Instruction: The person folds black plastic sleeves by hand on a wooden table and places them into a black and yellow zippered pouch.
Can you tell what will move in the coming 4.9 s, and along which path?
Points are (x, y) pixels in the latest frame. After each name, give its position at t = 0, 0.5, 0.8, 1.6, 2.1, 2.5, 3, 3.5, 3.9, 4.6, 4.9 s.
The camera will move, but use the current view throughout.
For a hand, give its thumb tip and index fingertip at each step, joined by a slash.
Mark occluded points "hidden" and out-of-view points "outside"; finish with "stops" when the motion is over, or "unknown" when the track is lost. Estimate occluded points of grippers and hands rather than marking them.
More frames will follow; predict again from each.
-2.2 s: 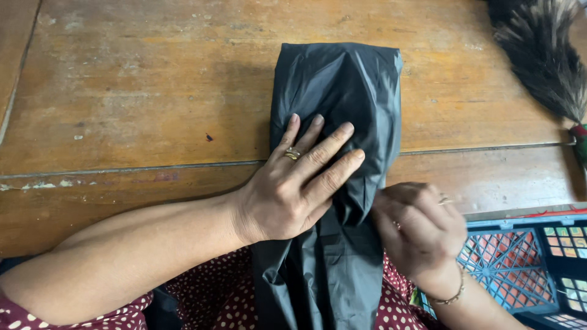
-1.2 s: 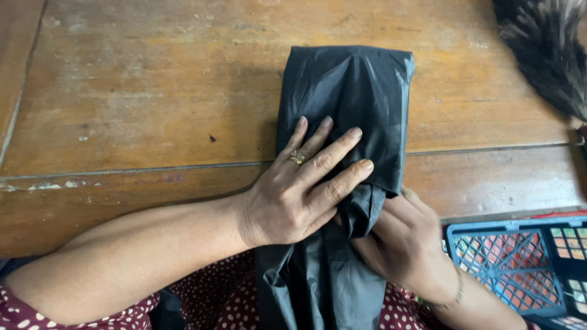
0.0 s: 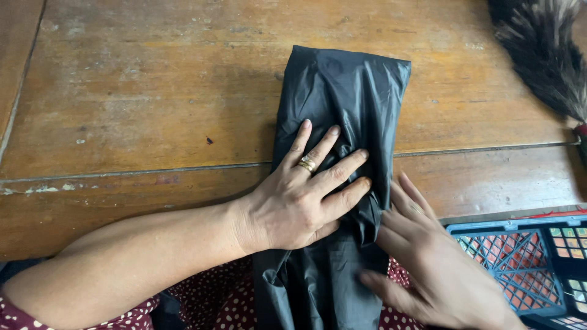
black plastic sleeve: (334, 176) (337, 186) (343, 196) (384, 197) (373, 220) (373, 220) (388, 231) (397, 241) (410, 242) (391, 247) (392, 232)
left hand: (343, 222)/(370, 188) (336, 226)/(367, 186) (341, 218)/(372, 185) (295, 215)/(332, 201) (333, 281)/(330, 232) (333, 267)/(353, 258) (348, 275)/(340, 256) (351, 283)/(370, 265) (356, 301)/(369, 235) (330, 279)/(331, 260) (344, 302)/(341, 286)
right hand: (362, 280)/(358, 240) (388, 297)/(353, 265) (389, 272)/(372, 248) (417, 189)/(410, 185) (429, 227)/(424, 204) (468, 203)/(419, 173) (482, 308)/(472, 255) outside/(460, 231) (496, 239)/(436, 224) outside/(536, 252) outside/(514, 308)

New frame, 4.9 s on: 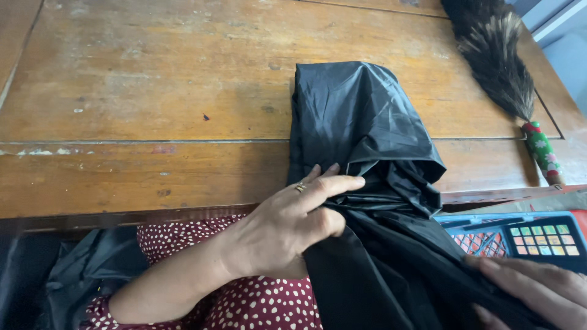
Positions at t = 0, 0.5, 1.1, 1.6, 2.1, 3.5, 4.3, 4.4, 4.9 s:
black plastic sleeve: (376, 197) (371, 191) (376, 193) (380, 195) (379, 182) (387, 198) (399, 160) (409, 156) (383, 145)
left hand: (335, 251)/(332, 235) (334, 231)/(355, 219) (336, 271)/(316, 240) (354, 247)/(371, 207) (357, 236)/(352, 238) (342, 225)/(358, 209) (390, 248)/(386, 201) (390, 236)/(394, 209) (401, 154)/(381, 144)
right hand: (476, 315)/(477, 261) outside/(438, 313) (527, 295)/(505, 269) (521, 295)/(504, 262) outside/(361, 307) (404, 196)/(400, 176) (404, 208)/(404, 171) (409, 206)/(402, 162) (402, 178)/(385, 149)

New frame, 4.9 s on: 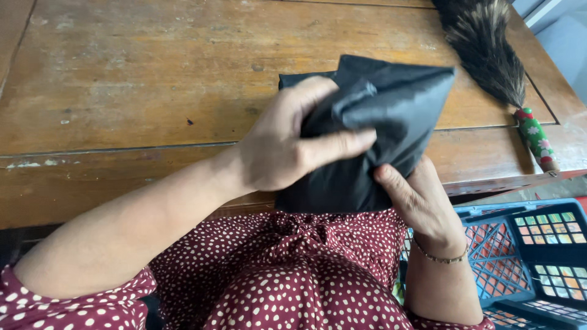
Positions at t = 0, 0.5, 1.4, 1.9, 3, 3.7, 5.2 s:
black plastic sleeve: (358, 138) (339, 124) (336, 126) (339, 130) (339, 127) (331, 133) (327, 134)
left hand: (368, 145)/(351, 136) (330, 78)/(308, 57) (321, 53)/(310, 40) (402, 75)/(361, 53) (363, 69)/(323, 69) (367, 73)/(323, 69) (355, 74)/(326, 71)
right hand: (380, 171)/(365, 142) (382, 129)/(356, 134) (368, 119)/(393, 154) (368, 126)/(376, 156) (387, 145)/(404, 129) (385, 142)/(397, 172) (348, 128)/(347, 70)

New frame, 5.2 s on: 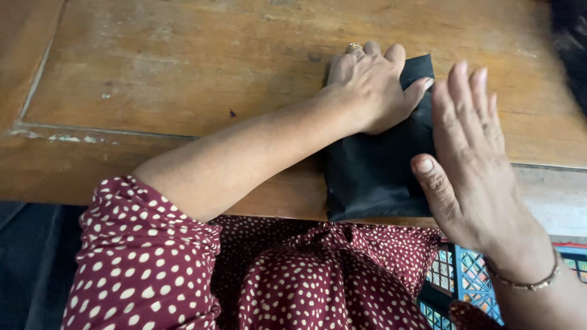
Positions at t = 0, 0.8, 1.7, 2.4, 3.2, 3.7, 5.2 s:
black plastic sleeve: (378, 147) (381, 146) (417, 111) (335, 149) (330, 148) (323, 153) (381, 190)
left hand: (431, 84)/(392, 71) (387, 69)/(367, 66) (459, 111)/(415, 39) (319, 219)/(316, 218) (303, 232)/(301, 194) (299, 248)/(277, 208) (351, 217)/(375, 162)
right hand: (420, 167)/(433, 90) (383, 108)/(389, 70) (467, 119)/(441, 57) (385, 252)/(403, 185) (334, 254)/(357, 218) (344, 257)/(347, 230) (397, 252)/(435, 157)

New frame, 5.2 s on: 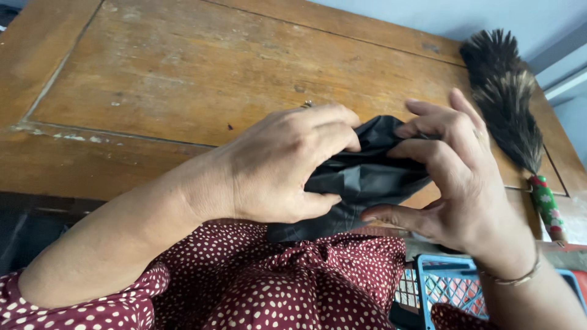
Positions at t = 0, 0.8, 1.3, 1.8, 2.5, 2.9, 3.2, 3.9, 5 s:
black plastic sleeve: (358, 179) (362, 189) (353, 187) (347, 179) (369, 193) (389, 214) (385, 209) (345, 160) (342, 171)
left hand: (336, 201)/(354, 156) (348, 220)/(352, 180) (339, 207)/(342, 173) (337, 188)/(305, 125) (303, 140)/(327, 133) (319, 196)/(352, 169) (332, 198)/(333, 189) (328, 156)/(297, 117) (366, 159)/(348, 129)
right hand: (371, 230)/(395, 155) (366, 227)/(399, 158) (369, 211)/(392, 177) (373, 200)/(402, 172) (406, 217)/(438, 200) (447, 224)/(471, 205) (435, 213)/(456, 193) (371, 139)/(389, 143) (337, 237)/(375, 174)

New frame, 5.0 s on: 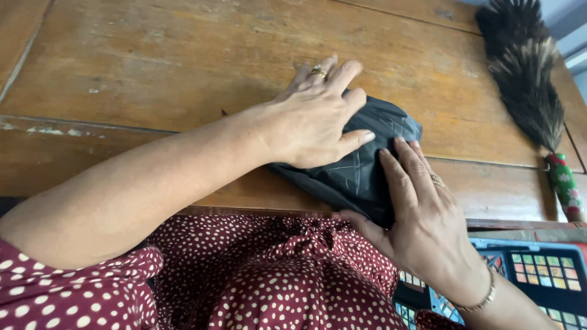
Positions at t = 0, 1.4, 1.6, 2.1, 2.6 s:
black plastic sleeve: (349, 156) (351, 140) (350, 141) (350, 145) (346, 147)
left hand: (375, 142)/(355, 108) (359, 198)/(360, 89) (359, 196)/(346, 84) (364, 198)/(345, 93) (358, 143)/(296, 72)
right hand: (344, 228)/(385, 158) (344, 197)/(368, 103) (337, 192)/(361, 97) (345, 183)/(358, 103) (379, 144)/(391, 102)

